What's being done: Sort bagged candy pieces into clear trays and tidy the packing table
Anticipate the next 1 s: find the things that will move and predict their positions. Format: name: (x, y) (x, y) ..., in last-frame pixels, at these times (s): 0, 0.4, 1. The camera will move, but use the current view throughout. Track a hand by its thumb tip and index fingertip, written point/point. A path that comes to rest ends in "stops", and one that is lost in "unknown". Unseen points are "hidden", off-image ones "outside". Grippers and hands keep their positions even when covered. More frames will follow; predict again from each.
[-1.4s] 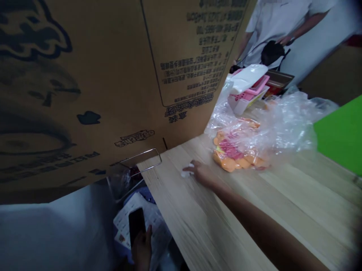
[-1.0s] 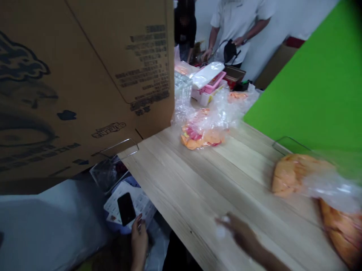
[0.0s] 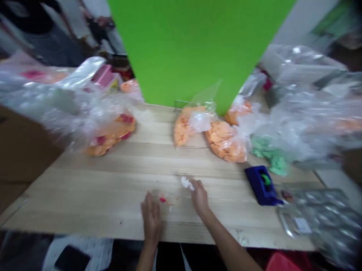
crumpled white tissue: (187, 183) (204, 192) (238, 191)
blue tape dispenser: (262, 185) (262, 185) (255, 179)
left hand: (157, 205)/(150, 194) (188, 192)/(188, 183) (258, 172)/(260, 170)
right hand: (198, 188)/(191, 181) (222, 201)/(214, 189) (227, 215)/(240, 192)

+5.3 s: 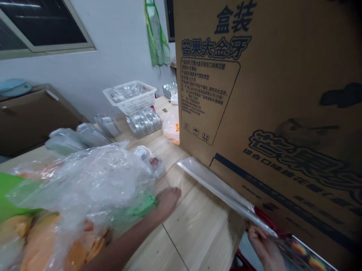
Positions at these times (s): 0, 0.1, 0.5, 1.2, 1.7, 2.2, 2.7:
blue tape dispenser: hidden hidden outside outside outside outside (151, 243)
stack of long clear plastic sleeves: (225, 193) (225, 194) (220, 207) stops
left hand: (178, 196)/(179, 198) (182, 216)/(184, 219) (169, 254)/(179, 238) (122, 240)/(133, 223) outside/(110, 266) outside outside

